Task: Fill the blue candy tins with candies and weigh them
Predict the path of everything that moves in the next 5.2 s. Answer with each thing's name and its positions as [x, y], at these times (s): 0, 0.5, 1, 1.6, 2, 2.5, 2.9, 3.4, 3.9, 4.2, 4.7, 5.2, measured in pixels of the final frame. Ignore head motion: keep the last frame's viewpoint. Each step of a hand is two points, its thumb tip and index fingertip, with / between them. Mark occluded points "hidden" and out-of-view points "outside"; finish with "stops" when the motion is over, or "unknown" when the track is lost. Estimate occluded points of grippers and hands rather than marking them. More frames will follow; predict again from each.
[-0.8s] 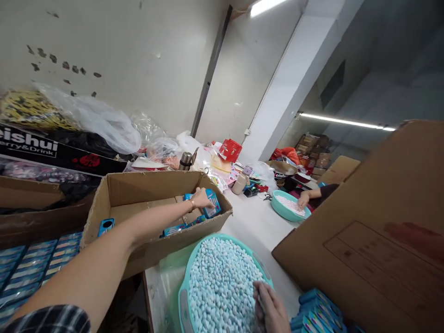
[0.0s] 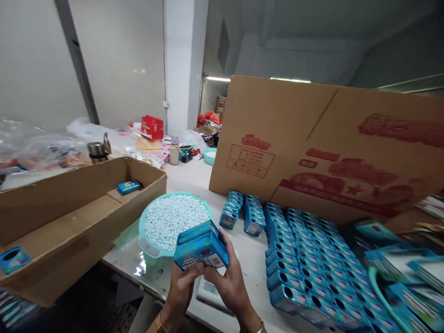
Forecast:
blue candy tin: [195, 235] [198, 245] [209, 269] [222, 290] [220, 288] [207, 275] [217, 266] [217, 253] [182, 243] [134, 216] [157, 215] [176, 215]
blue candy tin: [201, 253] [221, 273] [270, 250] [247, 312] [237, 299] [233, 276] [236, 260] [222, 275] [179, 265] [132, 228] [158, 225] [177, 223]
left hand: [201, 262]/[192, 234] [189, 242]/[198, 238] [216, 265]/[223, 260] [221, 270]/[227, 271] [222, 268]/[239, 283] [217, 273]/[225, 265] [208, 254]/[215, 253] [217, 284]/[215, 262] [191, 276]/[184, 253] [141, 239]/[127, 214] [152, 235]/[156, 214] [171, 230]/[172, 215]
right hand: [205, 267]/[219, 230] [227, 288]/[228, 258] [270, 258]/[255, 247] [238, 272]/[238, 280] [248, 286]/[236, 253] [233, 285]/[236, 259] [229, 282]/[243, 256] [227, 278]/[231, 243] [201, 265]/[208, 225] [171, 253]/[165, 241] [175, 224]/[170, 219] [189, 209]/[191, 202]

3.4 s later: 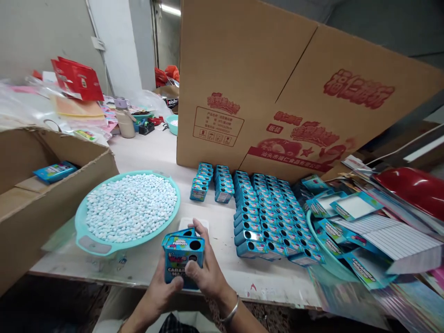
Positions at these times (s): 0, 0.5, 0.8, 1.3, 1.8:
blue candy tin: [178, 238] [128, 240] [38, 222] [93, 210] [126, 203]
blue candy tin: [185, 259] [126, 267] [37, 240] [97, 222] [129, 212]
left hand: [178, 272]/[179, 243] [143, 275]/[134, 249] [59, 250]/[24, 222] [89, 236]/[91, 208] [122, 221]/[121, 203]
right hand: [187, 266]/[194, 223] [152, 263]/[163, 212] [121, 250]/[111, 238] [127, 214]/[120, 209] [145, 192]/[148, 184]

